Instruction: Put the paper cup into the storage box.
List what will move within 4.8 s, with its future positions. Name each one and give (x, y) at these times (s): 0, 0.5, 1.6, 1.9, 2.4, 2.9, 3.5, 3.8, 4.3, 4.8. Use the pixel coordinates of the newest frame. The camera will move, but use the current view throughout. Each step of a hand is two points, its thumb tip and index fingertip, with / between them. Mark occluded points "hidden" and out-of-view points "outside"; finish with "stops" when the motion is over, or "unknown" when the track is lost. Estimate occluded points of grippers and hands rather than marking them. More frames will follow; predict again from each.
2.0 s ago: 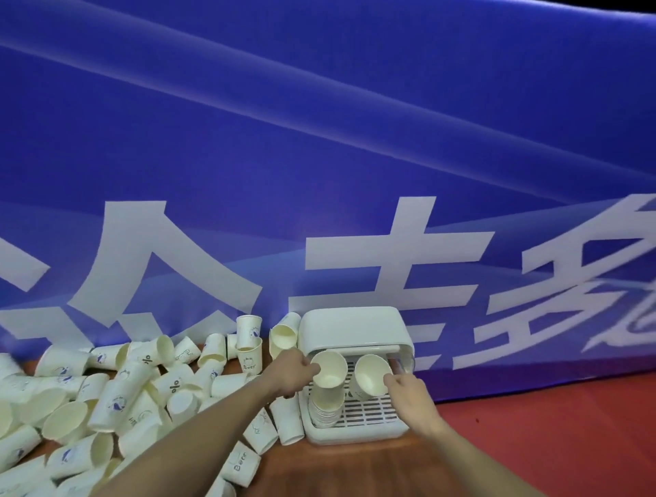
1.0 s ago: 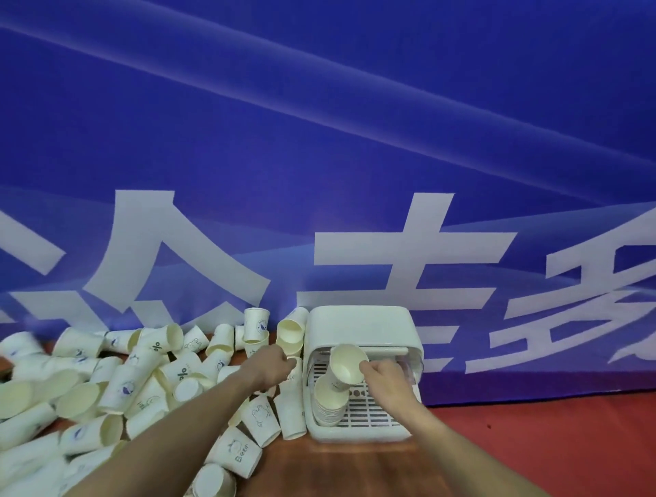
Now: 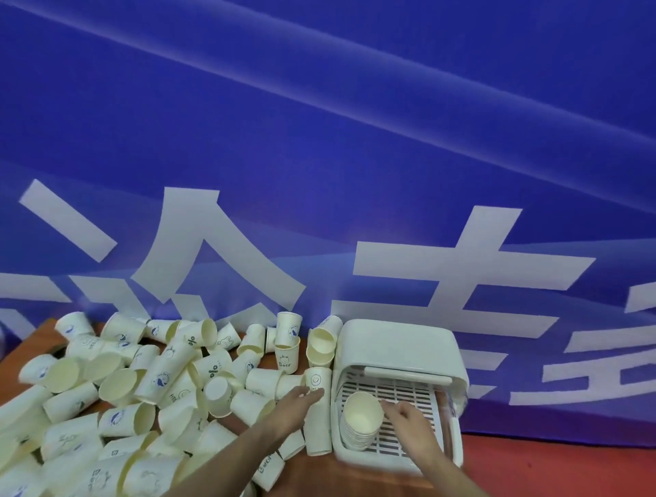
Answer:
stack of nested paper cups: (358, 432) (359, 429) (359, 390) (359, 382) stops
white paper cup: hidden hidden hidden hidden hidden hidden hidden (107, 472) (87, 471) (210, 410)
paper cup with bear drawing: (156, 477) (156, 477) (156, 477) (156, 477) (156, 477) (156, 477) (156, 477) (157, 477) (145, 451) (257, 400)
left hand: (323, 389)/(314, 393) (352, 409)/(350, 420) (354, 364)/(366, 372) (360, 394)/(373, 408) (307, 357)/(313, 374) (201, 412)/(190, 433) (112, 466)/(80, 486) (124, 472)/(97, 492) (106, 449)/(81, 465) (198, 407)/(182, 420)
right hand: (382, 402)/(390, 425) (373, 410)/(369, 419) (377, 375)/(367, 374) (386, 394)/(379, 401) (351, 436)/(352, 446) (279, 425)/(280, 439) (170, 444)/(183, 445) (175, 455)/(180, 457) (162, 431)/(169, 432) (278, 395)/(282, 399)

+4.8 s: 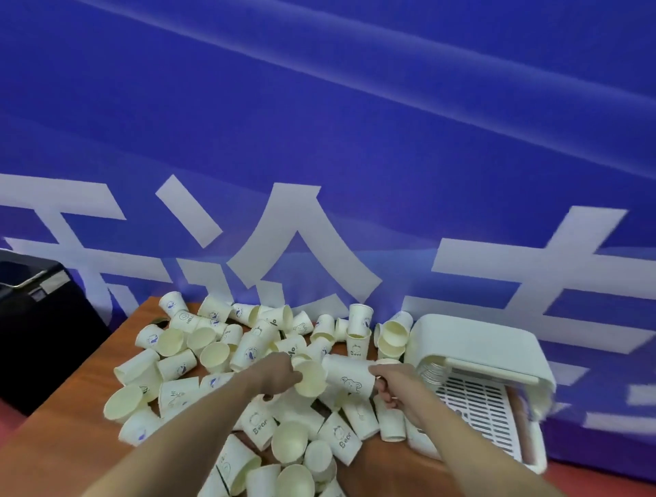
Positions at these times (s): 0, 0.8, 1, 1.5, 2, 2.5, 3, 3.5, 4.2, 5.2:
white paper cup: (310, 379) (454, 407) (441, 407) (434, 409) hidden hidden hidden hidden hidden hidden
paper cup with bear drawing: (350, 376) (510, 425) (508, 425) (472, 400) (438, 404) hidden hidden hidden hidden hidden
paper cup with blue logo: (248, 354) (248, 354) (248, 354) (248, 354) (248, 354) (248, 354) (248, 354) (248, 354) (245, 361) (329, 352)
paper cup with deer drawing: (264, 334) (264, 334) (264, 334) (264, 334) (264, 334) (264, 334) (264, 334) (264, 334) (261, 339) (380, 356)
left hand: (298, 376)/(287, 385) (435, 394)/(426, 401) (428, 396)/(415, 403) (425, 400)/(406, 406) (354, 405)/(337, 415) (309, 401)/(294, 410) (264, 359)/(253, 358) (237, 330)/(239, 324) (256, 350)/(247, 335) (331, 359)/(321, 360)
right hand: (370, 373)/(375, 378) (525, 429)/(539, 449) (523, 431)/(540, 453) (485, 437)/(496, 438) (479, 481)/(467, 457) (421, 402)/(423, 396) (342, 355)/(349, 359) (283, 331)/(286, 332) (265, 332)/(270, 329) (375, 359)/(383, 361)

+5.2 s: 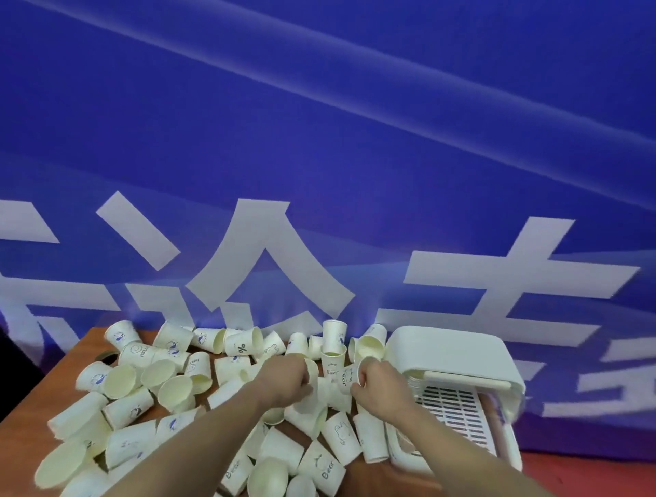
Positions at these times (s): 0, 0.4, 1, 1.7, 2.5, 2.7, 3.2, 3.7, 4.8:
paper cup with blue logo: (305, 377) (393, 391) (426, 411) (422, 423) hidden hidden hidden hidden hidden
paper cup with deer drawing: (359, 377) (443, 411) (497, 445) (460, 413) (413, 421) stops
white printed paper cup: hidden hidden hidden hidden (248, 423) (248, 423) (248, 423) (248, 423) (273, 394)
left hand: (309, 385)/(298, 387) (397, 408)/(385, 406) (427, 422)/(418, 422) (415, 420)/(405, 410) (342, 425)/(334, 419) (321, 416)/(314, 412) (237, 414)/(234, 410) (215, 416)/(217, 412) (239, 401)/(232, 399)
right hand: (355, 382)/(364, 384) (444, 417)/(457, 423) (508, 451)/(523, 456) (475, 430)/(486, 447) (437, 437)/(420, 417) (408, 417)/(398, 406) (338, 401)/(335, 400) (280, 409)/(278, 408) (296, 403)/(294, 404)

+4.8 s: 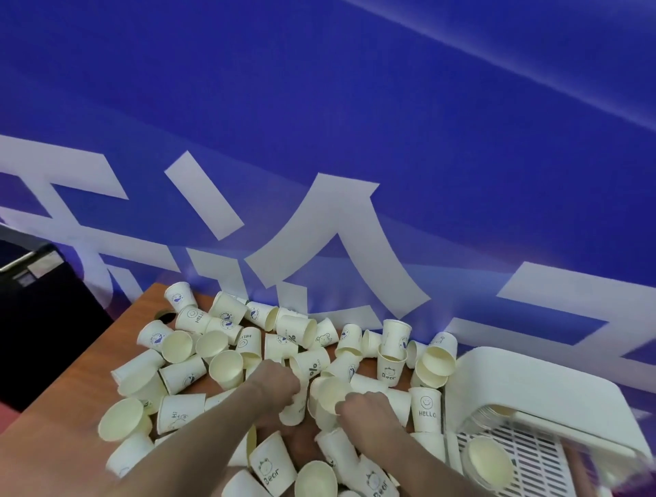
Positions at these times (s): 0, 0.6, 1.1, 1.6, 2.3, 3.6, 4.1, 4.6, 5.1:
white printed paper cup: (294, 384) (371, 386) (479, 432) (525, 463) (506, 469) hidden hidden hidden hidden
white printed paper cup: (331, 401) (426, 412) (549, 478) outside outside (500, 463) (499, 458) stops
left hand: (292, 397)/(284, 391) (369, 395)/(359, 393) (483, 453)/(462, 442) (524, 476)/(511, 471) (512, 494)/(490, 474) (404, 451)/(389, 445) (391, 418)/(378, 408) (314, 410)/(298, 410) (273, 384)/(269, 381)
right hand: (354, 414)/(351, 413) (438, 422)/(438, 423) (551, 492)/(553, 490) outside outside outside/(509, 482) (486, 437)/(485, 434) (405, 413)/(407, 412) (360, 392)/(362, 394)

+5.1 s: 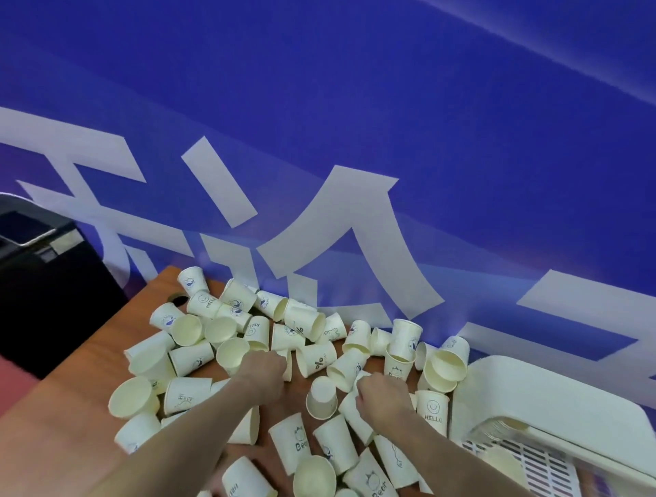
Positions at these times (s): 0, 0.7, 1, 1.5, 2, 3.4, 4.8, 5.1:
paper cup with percent mark: (316, 358) (321, 353) (319, 354) (338, 350) (416, 407) (509, 477) hidden hidden
white paper cup with small print: (346, 368) (346, 366) (348, 377) (378, 381) (450, 432) outside (497, 470) (500, 470)
left hand: (277, 375)/(274, 371) (316, 356)/(303, 357) (318, 355)/(310, 353) (338, 356)/(331, 357) (416, 421)/(401, 418) outside/(495, 486) (425, 467)/(405, 456) (408, 465)/(400, 405)
right hand: (365, 390)/(366, 392) (345, 368)/(351, 372) (364, 365)/(364, 369) (402, 377)/(403, 383) (482, 441)/(485, 446) outside (524, 463)/(532, 473) (469, 450)/(470, 439)

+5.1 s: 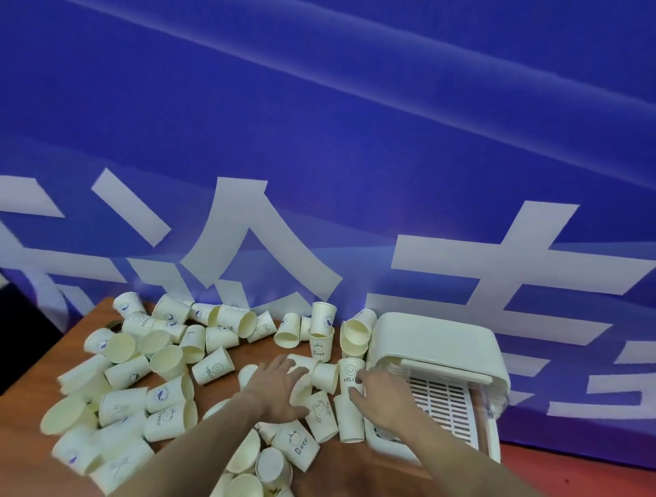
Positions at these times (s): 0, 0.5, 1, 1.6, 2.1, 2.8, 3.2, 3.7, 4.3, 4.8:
white paper cup: (289, 391) (289, 391) (289, 391) (296, 388) (307, 380) (348, 374) (394, 387) (401, 400) (395, 403) hidden
white paper cup: (325, 377) (325, 377) (325, 377) (325, 378) (328, 359) (381, 356) (440, 390) (465, 422) (433, 397) (398, 397)
left hand: (308, 409)/(306, 366) (252, 402)/(250, 361) (276, 392)/(276, 378) (298, 389)/(283, 390) (295, 366)/(288, 369) (336, 364)/(324, 369) (382, 376)/(365, 387) (389, 385)/(378, 389) (381, 378)/(363, 384) (338, 389)/(321, 393)
right hand: (351, 384)/(358, 378) (308, 381)/(318, 375) (320, 382)/(325, 383) (329, 378)/(332, 384) (333, 359)/(334, 364) (375, 370)/(386, 382) (431, 402)/(447, 420) (465, 431)/(483, 450) (436, 409)/(448, 422) (403, 414)/(402, 409)

